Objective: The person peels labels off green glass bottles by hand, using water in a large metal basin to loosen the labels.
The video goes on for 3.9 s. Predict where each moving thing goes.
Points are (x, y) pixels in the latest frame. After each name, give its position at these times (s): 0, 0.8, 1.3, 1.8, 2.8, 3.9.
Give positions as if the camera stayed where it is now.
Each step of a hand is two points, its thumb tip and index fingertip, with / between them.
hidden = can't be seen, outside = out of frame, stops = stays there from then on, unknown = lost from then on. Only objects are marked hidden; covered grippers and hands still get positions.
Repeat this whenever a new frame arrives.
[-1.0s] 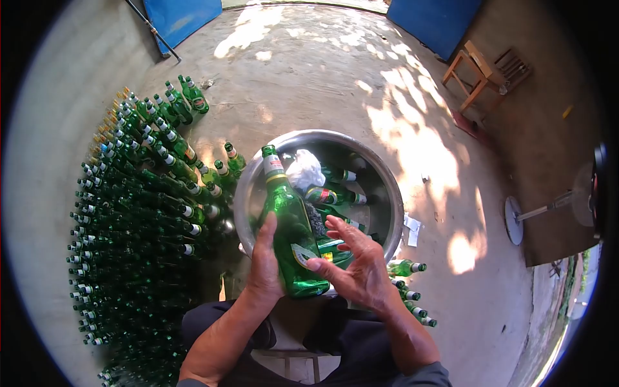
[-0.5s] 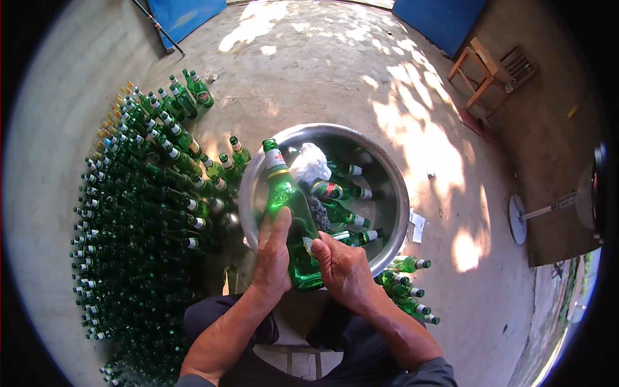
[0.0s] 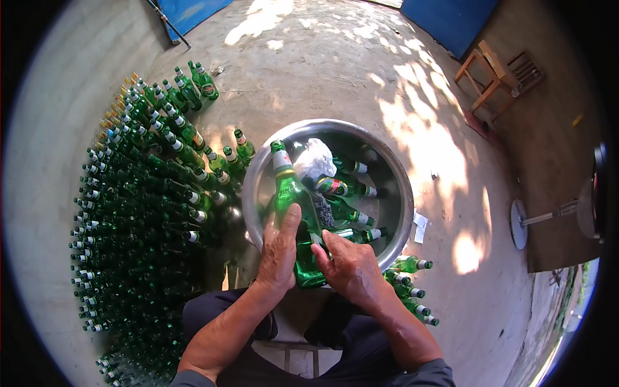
left hand: (292, 204)/(303, 202) (298, 208)/(296, 202) (293, 205)/(294, 199) (294, 207)/(292, 203) (259, 196)/(300, 200) (270, 197)/(303, 202)

